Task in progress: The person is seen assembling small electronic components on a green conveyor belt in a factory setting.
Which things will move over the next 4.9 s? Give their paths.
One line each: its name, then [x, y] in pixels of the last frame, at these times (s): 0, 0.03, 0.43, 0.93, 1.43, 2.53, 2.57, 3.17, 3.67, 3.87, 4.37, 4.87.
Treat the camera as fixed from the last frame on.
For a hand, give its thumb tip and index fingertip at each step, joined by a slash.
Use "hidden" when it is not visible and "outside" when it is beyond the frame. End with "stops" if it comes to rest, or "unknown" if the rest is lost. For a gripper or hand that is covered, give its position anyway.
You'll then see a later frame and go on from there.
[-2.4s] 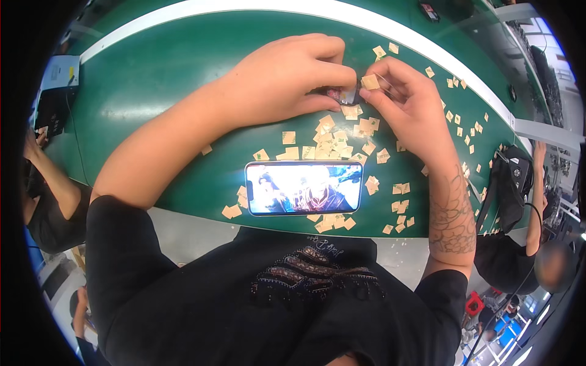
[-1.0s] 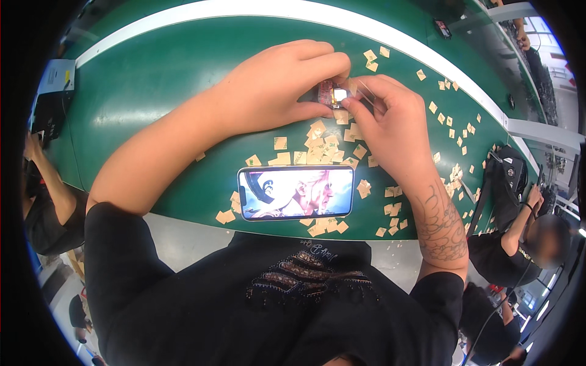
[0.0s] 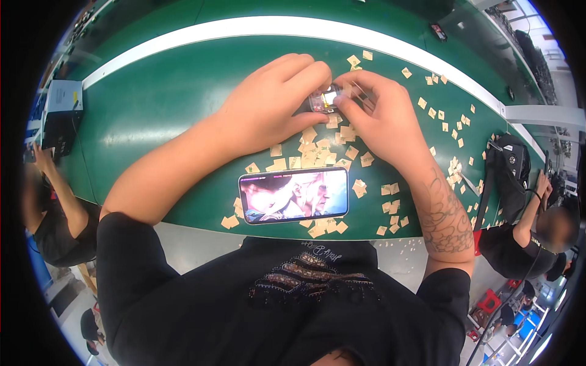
small black electronic module with battery: [325, 99] [325, 98] [335, 96] [333, 87] [334, 96] [334, 88] [334, 88] outside [401, 5] [417, 12] [455, 33] [455, 33]
small black electronic module with battery: hidden hidden hidden [395, 11] [395, 11] [395, 11] [395, 11] [395, 11] [420, 14] [421, 19] [328, 93] [328, 99]
metal tweezers: [363, 95] [362, 94] [380, 83] [377, 95] [370, 88] hidden hidden hidden hidden hidden hidden hidden
tan adhesive backing square: [352, 90] [350, 88] [376, 61] [369, 76] [358, 69] [353, 73] [348, 76] [347, 60] hidden hidden hidden hidden
left hand: [316, 116]/[321, 85] [317, 116]/[321, 85] [325, 115]/[329, 89] [318, 106]/[322, 81] [324, 109]/[329, 86] [321, 111]/[328, 73] [322, 108]/[329, 74] outside [416, 17]/[426, 15] [416, 23]/[415, 17] [305, 92]/[333, 80] [306, 115]/[323, 85]
right hand: [342, 100]/[342, 91] [340, 100]/[341, 91] [339, 92]/[339, 85] [341, 92]/[336, 81] [347, 91]/[343, 79] [336, 89]/[338, 83] [333, 88]/[337, 82] [355, 68]/[353, 63] [362, 71]/[357, 67] [368, 59]/[359, 54] [354, 89]/[343, 83] [351, 118]/[334, 109]

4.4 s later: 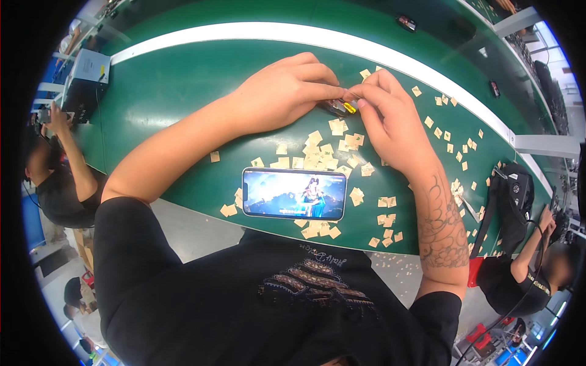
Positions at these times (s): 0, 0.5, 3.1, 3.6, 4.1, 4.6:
left hand: [316, 101]/[343, 93] [314, 123]/[333, 96] unknown
right hand: [361, 103]/[351, 96] [355, 130]/[340, 120] [352, 104]/[352, 93] [348, 104]/[350, 94] [356, 97]/[357, 89] [361, 99]/[362, 89]

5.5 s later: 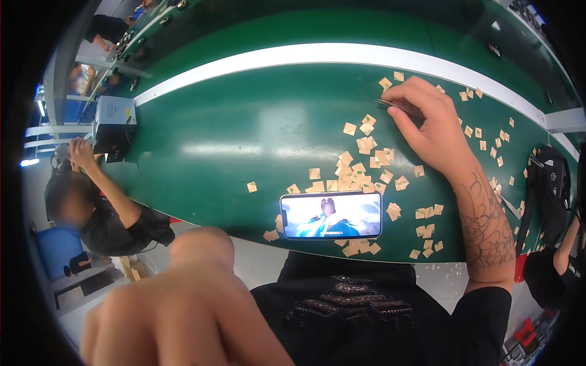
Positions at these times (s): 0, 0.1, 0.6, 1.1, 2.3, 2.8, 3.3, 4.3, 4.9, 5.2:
metal tweezers: [399, 106] [401, 108] [392, 104] [388, 96] [382, 100] [379, 90] [379, 82] [357, 82] [381, 89] [381, 87]
right hand: [395, 110]/[391, 100] [395, 109]/[391, 101] [388, 109]/[385, 96] [392, 106]/[389, 91] [398, 110]/[388, 99] [392, 101]/[386, 90] [391, 93]/[386, 81] [388, 98]/[381, 87] [392, 101]/[387, 88] [395, 99]/[389, 88]

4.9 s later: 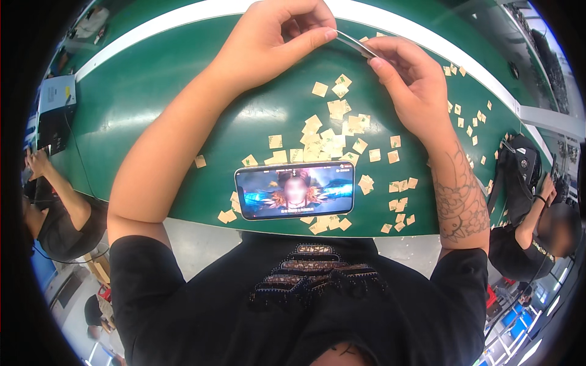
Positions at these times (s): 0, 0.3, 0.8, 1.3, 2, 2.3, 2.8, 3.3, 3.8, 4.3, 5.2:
metal tweezers: [358, 46] [359, 45] [366, 46] [368, 45] [366, 45] [360, 48] [366, 58] [367, 56] [366, 55] [355, 64] [369, 60]
left hand: [329, 34]/[323, 33] [329, 33]/[324, 33] [334, 32]/[328, 31] [336, 34]/[336, 29] [334, 34]/[332, 32] [336, 43]/[337, 36] [336, 45]/[334, 38] [334, 39]/[330, 37] [336, 38]/[329, 37] [341, 40]/[329, 39] [347, 55]/[345, 45]
right hand: [369, 61]/[365, 47] [373, 59]/[366, 47] [380, 56]/[369, 52] [382, 56]/[369, 56] [382, 56]/[368, 55] [377, 60]/[366, 54] [388, 57]/[395, 24] [431, 44]/[417, 47] [389, 54]/[391, 27] [376, 69]/[378, 51] [372, 80]/[372, 66]

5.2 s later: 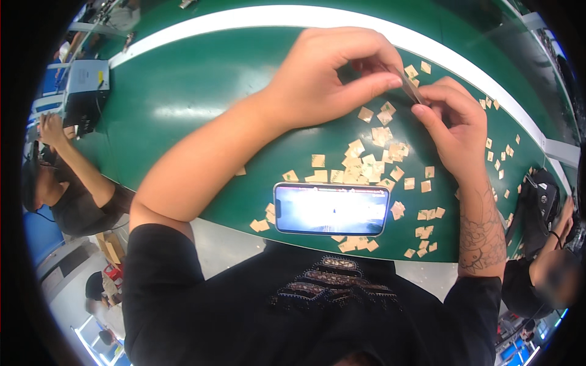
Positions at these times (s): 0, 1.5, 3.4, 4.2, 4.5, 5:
small black electronic module with battery: hidden hidden [372, 99] [373, 99] [377, 103] [384, 107]
metal tweezers: [411, 90] [430, 79] [408, 99] [426, 106] [427, 102] [431, 102]
left hand: [392, 84]/[391, 74] outside [362, 106]/[374, 77] [368, 101]/[383, 75] [363, 103]/[380, 87] [364, 106]/[375, 95]
right hand: [411, 108]/[413, 94] [427, 87]/[423, 72] [411, 102]/[408, 92] [402, 106]/[409, 92] [399, 101]/[400, 88] [408, 103]/[402, 86]

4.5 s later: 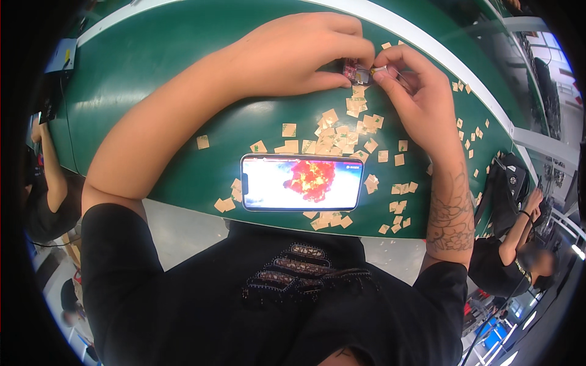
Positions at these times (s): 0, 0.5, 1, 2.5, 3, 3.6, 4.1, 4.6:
small black electronic module with battery: [360, 73] [369, 77] [368, 78] [367, 76] [403, 81] outside outside outside
metal tweezers: [403, 81] [407, 81] [395, 80] [390, 79] [405, 72] hidden hidden hidden
left hand: [338, 78]/[358, 62] [339, 80]/[352, 69] [342, 83]/[352, 70] [339, 82]/[363, 57] [352, 76]/[379, 49] outside outside outside
right hand: [374, 78]/[377, 65] [385, 80]/[379, 64] [377, 77]/[373, 62] [372, 74]/[367, 65] [369, 70]/[372, 59] [395, 54]/[390, 44] [394, 54]/[385, 42] [393, 52]/[383, 37]

